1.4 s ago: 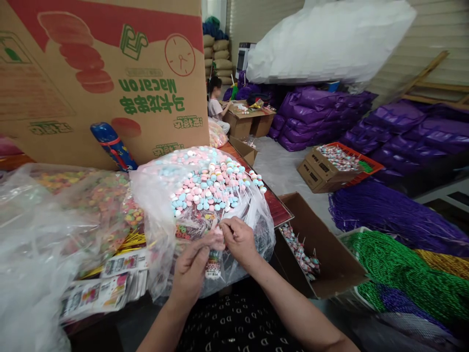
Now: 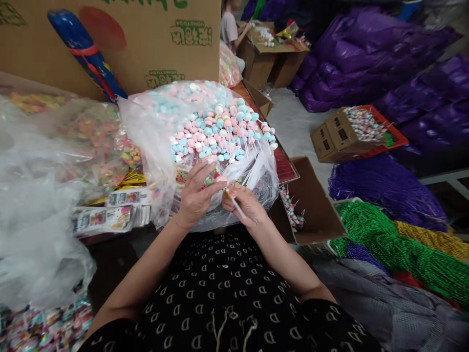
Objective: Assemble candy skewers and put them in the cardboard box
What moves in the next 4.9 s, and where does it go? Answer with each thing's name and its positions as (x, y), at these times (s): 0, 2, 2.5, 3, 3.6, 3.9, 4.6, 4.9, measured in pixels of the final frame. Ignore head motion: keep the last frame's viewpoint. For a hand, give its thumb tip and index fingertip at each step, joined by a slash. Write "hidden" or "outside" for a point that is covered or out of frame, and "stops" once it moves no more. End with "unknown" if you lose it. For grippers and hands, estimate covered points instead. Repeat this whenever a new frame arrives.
wrapped candy skewer: (219, 182) hidden (295, 197) hidden hidden hidden hidden hidden
clear printed candy wrapper: hidden hidden hidden (196, 190) (222, 188) (219, 182) (204, 174) (204, 179)

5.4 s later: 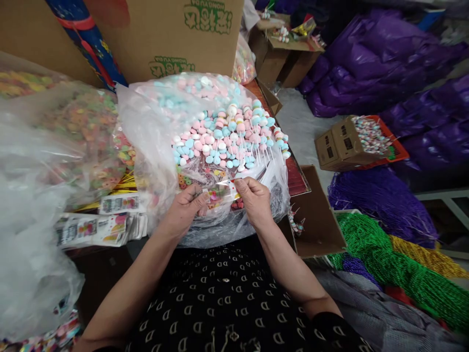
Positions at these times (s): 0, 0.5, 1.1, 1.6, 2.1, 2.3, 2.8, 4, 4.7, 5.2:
pastel marshmallow skewer: hidden hidden hidden hidden (234, 115) (234, 116) (236, 163) (241, 204) (236, 199) (237, 202)
clear printed candy wrapper: (217, 194) (219, 197) (216, 191) (204, 180) (202, 178) (200, 178) (198, 176) (220, 197) (223, 192) (223, 196)
left hand: (212, 193)/(202, 200) (216, 195)/(210, 196) (206, 185)/(200, 200) (185, 175)/(183, 194) (182, 175)/(185, 192) (178, 174)/(182, 190) (172, 166)/(179, 189) (208, 187)/(200, 199) (214, 184)/(204, 192) (216, 194)/(207, 192)
right hand: (233, 180)/(237, 192) (231, 183)/(236, 199) (229, 180)/(231, 196) (233, 117)/(232, 121) (238, 117)/(236, 116) (243, 122)/(240, 119) (273, 187)/(264, 184) (283, 213)/(273, 208) (271, 220)/(261, 214) (273, 217)/(264, 215)

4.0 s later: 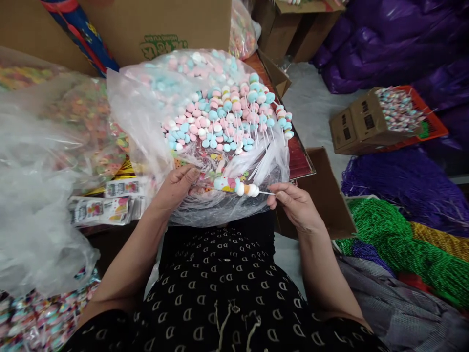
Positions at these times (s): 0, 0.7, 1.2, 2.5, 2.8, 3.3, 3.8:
pastel marshmallow skewer: (235, 186) (231, 181) (232, 184) (224, 174) stops
clear printed candy wrapper: (213, 178) (215, 173) (214, 177) (210, 160) (215, 156) (217, 157) (210, 159)
left hand: (200, 169)/(193, 181) (205, 165)/(196, 174) (207, 174)/(198, 173) (207, 126)/(209, 122) (226, 137)/(223, 136) (218, 148)/(218, 137) (205, 136)/(213, 147)
right hand: (277, 192)/(269, 189) (265, 201)/(257, 196) (268, 197)/(260, 197) (247, 197)/(238, 202) (241, 200)/(232, 203) (241, 198)/(233, 200) (244, 197)/(235, 205)

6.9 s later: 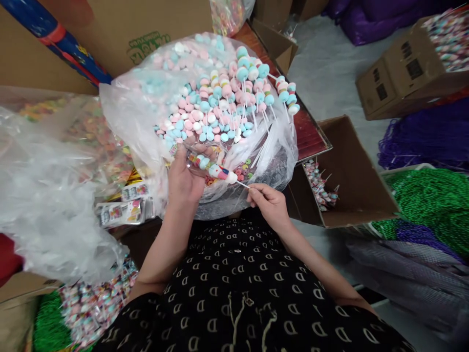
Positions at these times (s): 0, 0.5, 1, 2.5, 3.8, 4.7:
pastel marshmallow skewer: (216, 170) (217, 172) (221, 156) (222, 151) (238, 172) (86, 165)
clear printed candy wrapper: (207, 166) (210, 169) (219, 152) (220, 149) (239, 170) (84, 164)
left hand: (180, 138)/(194, 141) (196, 141)/(200, 141) (238, 166)/(236, 165) (243, 182)/(239, 185) (244, 197)/(244, 212) (99, 186)/(117, 191)
right hand: (248, 190)/(245, 192) (249, 189)/(243, 202) (239, 188)/(230, 193) (245, 187)/(240, 193) (229, 184)/(227, 185) (104, 179)/(105, 174)

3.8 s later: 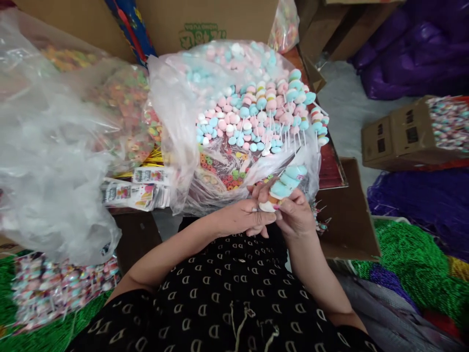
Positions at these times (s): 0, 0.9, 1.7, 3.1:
pastel marshmallow skewer: (280, 189) (122, 137) (82, 152) (152, 137)
clear printed candy wrapper: (281, 187) (121, 135) (81, 150) (152, 136)
left hand: (284, 215)/(271, 228) (130, 163)/(144, 173) (97, 164)/(115, 176) unknown
right hand: (274, 199)/(261, 197) (139, 157)/(137, 151) (164, 153)/(167, 158) (166, 163)/(164, 166)

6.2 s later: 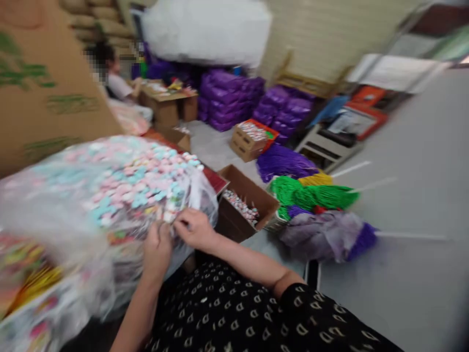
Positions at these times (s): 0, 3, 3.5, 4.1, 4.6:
pastel marshmallow skewer: (172, 203) (190, 240) (234, 205) hidden hidden
clear printed candy wrapper: (172, 201) (188, 242) (234, 207) hidden hidden
gold twist tie: (169, 222) (198, 220) (240, 194) hidden hidden
left hand: (165, 225)/(166, 232) (190, 243)/(212, 238) (173, 244)/(188, 238) (45, 309)/(43, 303) (34, 305)/(42, 311)
right hand: (170, 226)/(173, 232) (197, 220)/(201, 225) (241, 197)/(239, 199) (220, 191)/(221, 188) (182, 223)/(174, 227)

